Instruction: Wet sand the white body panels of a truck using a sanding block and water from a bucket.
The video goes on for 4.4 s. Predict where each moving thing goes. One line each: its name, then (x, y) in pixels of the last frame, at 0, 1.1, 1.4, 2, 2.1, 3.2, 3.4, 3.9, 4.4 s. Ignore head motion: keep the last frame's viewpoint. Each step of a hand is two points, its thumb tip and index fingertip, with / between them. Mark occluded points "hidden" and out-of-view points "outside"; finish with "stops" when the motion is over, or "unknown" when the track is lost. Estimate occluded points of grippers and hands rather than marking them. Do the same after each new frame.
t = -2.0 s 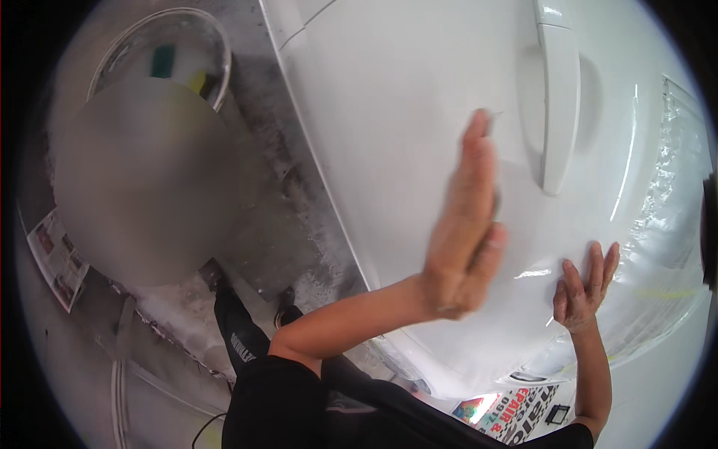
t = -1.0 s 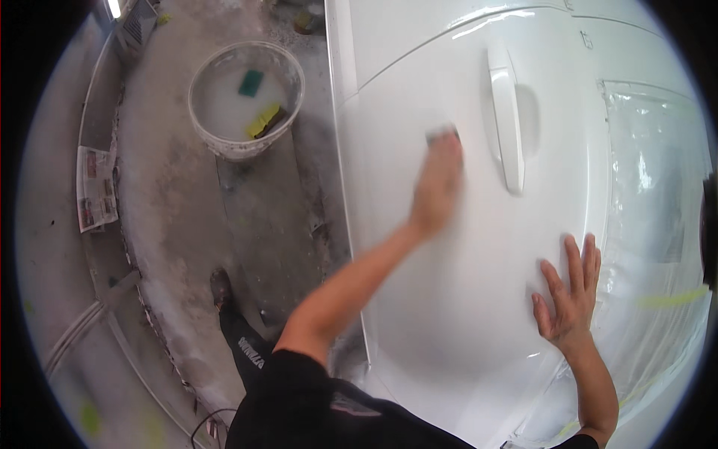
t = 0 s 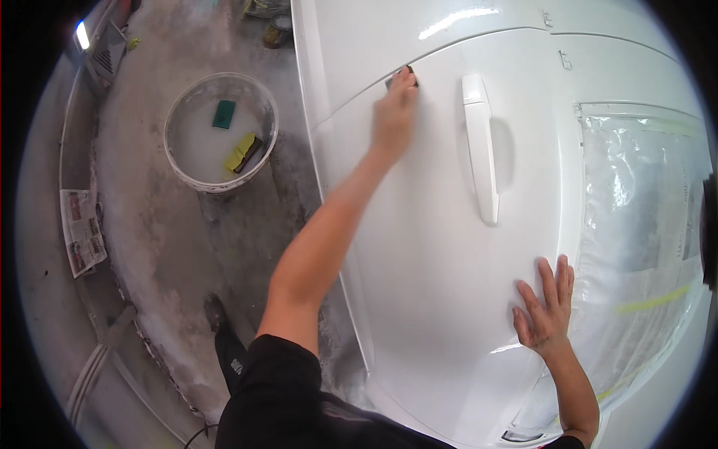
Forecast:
dark sanding block: (402, 80) (384, 90) (389, 89) (403, 107) (414, 109) (222, 302) (152, 372) (160, 393) hidden
left hand: (430, 86)/(432, 69) (400, 103)/(399, 85) (398, 102)/(397, 82) (411, 125)/(405, 102) (415, 125)/(409, 101) (213, 292)/(221, 283) (156, 356)/(155, 350) (155, 395)/(145, 377) (185, 165)/(204, 142)
right hand: (528, 309)/(525, 284) (528, 309)/(527, 287) (529, 310)/(527, 288) (531, 313)/(528, 290) (532, 311)/(529, 289) (535, 311)/(536, 297) (533, 309)/(536, 294) (321, 396)/(307, 379) (541, 207)/(545, 171)

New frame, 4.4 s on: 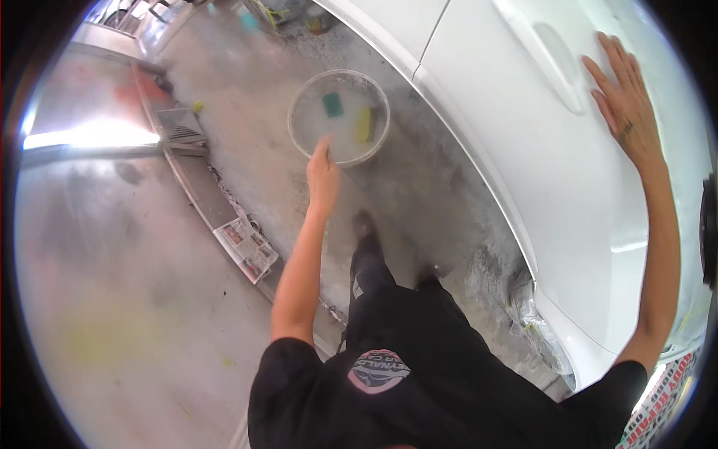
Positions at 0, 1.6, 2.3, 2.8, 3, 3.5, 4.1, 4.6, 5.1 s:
dark sanding block: hidden hidden (282, 252) (323, 144) (324, 145) (327, 147) (331, 149) (402, 233) (469, 46)
left hand: (329, 159)/(334, 137) (256, 281)/(258, 274) (273, 246)/(275, 232) (319, 147)/(323, 133) (344, 133)/(348, 122) (358, 143)/(357, 139) (315, 142)/(323, 129) (392, 219)/(397, 206) (492, 66)/(472, 49)
right hand: (609, 89)/(593, 56) (453, 238)/(449, 214) (462, 278)/(463, 263) (635, 149)/(629, 111) (616, 118)/(597, 84) (609, 119)/(593, 87) (616, 127)/(604, 90) (621, 148)/(615, 113) (628, 161)/(616, 128)

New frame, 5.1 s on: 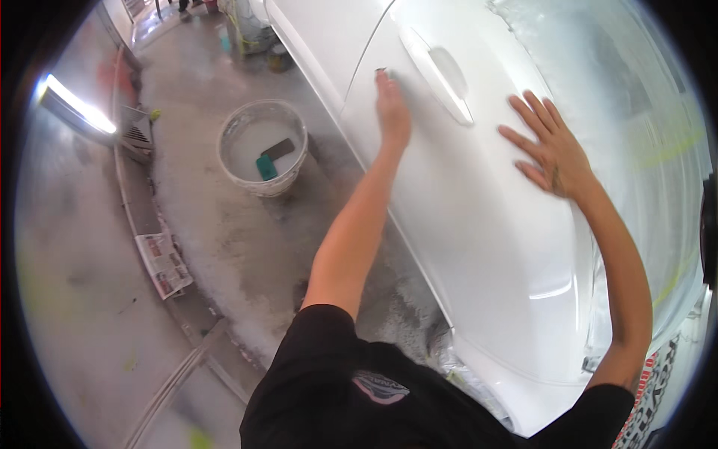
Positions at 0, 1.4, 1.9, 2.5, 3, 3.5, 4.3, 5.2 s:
dark sanding block: (383, 74) (370, 61) (386, 52) (357, 92) (363, 82) (386, 101) (353, 97) (365, 106)
left hand: (398, 90)/(388, 79) (384, 59)/(384, 50) (396, 58)/(391, 47) (368, 89)/(367, 82) (377, 89)/(370, 79) (394, 104)/(385, 92) (365, 97)/(361, 91) (366, 105)/(361, 103)

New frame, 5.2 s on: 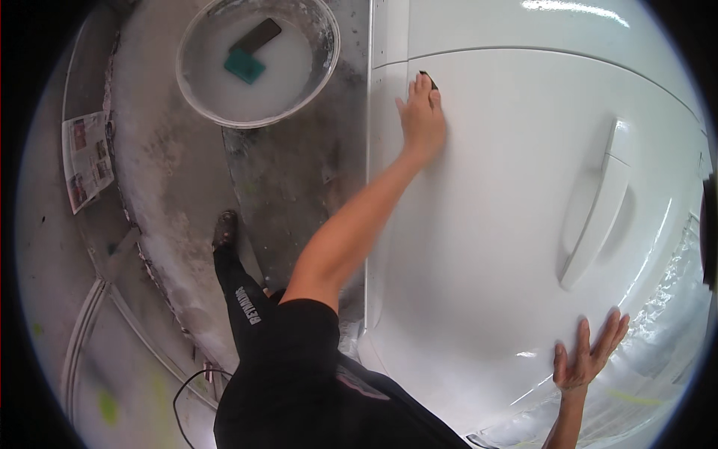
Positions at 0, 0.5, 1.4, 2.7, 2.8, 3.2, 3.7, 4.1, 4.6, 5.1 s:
dark sanding block: (427, 83) (427, 72) (422, 91) (439, 138) (442, 165) (440, 217) (432, 196) (432, 180) (427, 221) (438, 243)
left hand: (433, 85)/(423, 72) (442, 86)/(438, 66) (436, 99)/(426, 79) (453, 155)/(451, 126) (456, 171)/(457, 140) (454, 231)/(456, 201) (445, 202)/(443, 172) (448, 202)/(447, 173) (446, 235)/(443, 207) (449, 249)/(454, 225)

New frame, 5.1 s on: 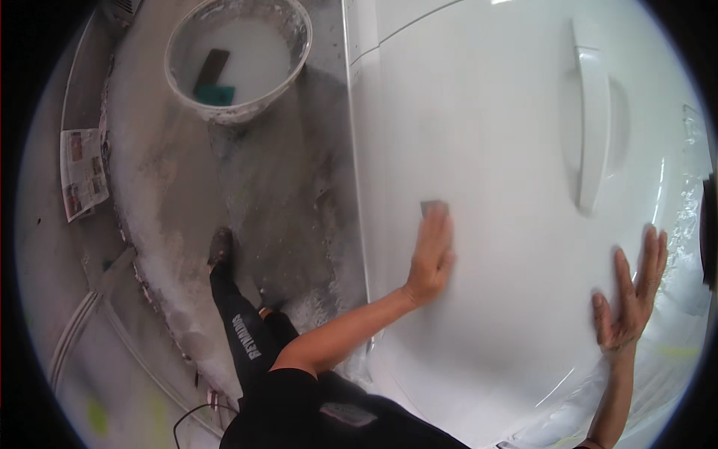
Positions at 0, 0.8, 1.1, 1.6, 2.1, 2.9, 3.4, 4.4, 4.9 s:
dark sanding block: (433, 210) (498, 80) (460, 132) (404, 86) (374, 40) (358, 74) (366, 67) (370, 95) (366, 126)
left hand: (447, 217)/(447, 186) (517, 141)/(520, 100) (470, 179)/(470, 145) (424, 119)/(414, 93) (394, 48)/(385, 35) (372, 90)/(365, 76) (375, 87)/(373, 67) (376, 108)/(377, 85) (375, 132)/(374, 109)

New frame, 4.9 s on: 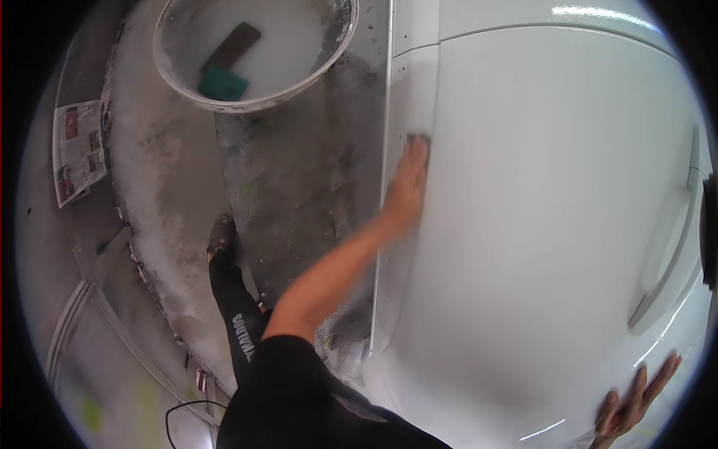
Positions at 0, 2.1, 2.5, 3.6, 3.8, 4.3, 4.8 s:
dark sanding block: (417, 145) (391, 201) (391, 174) (494, 205) (513, 182) (555, 184) (496, 55)
left hand: (427, 154)/(430, 125) (400, 232)/(402, 207) (402, 198)/(399, 170) (494, 223)/(495, 187) (518, 192)/(513, 155) (562, 207)/(562, 166) (509, 77)/(498, 50)

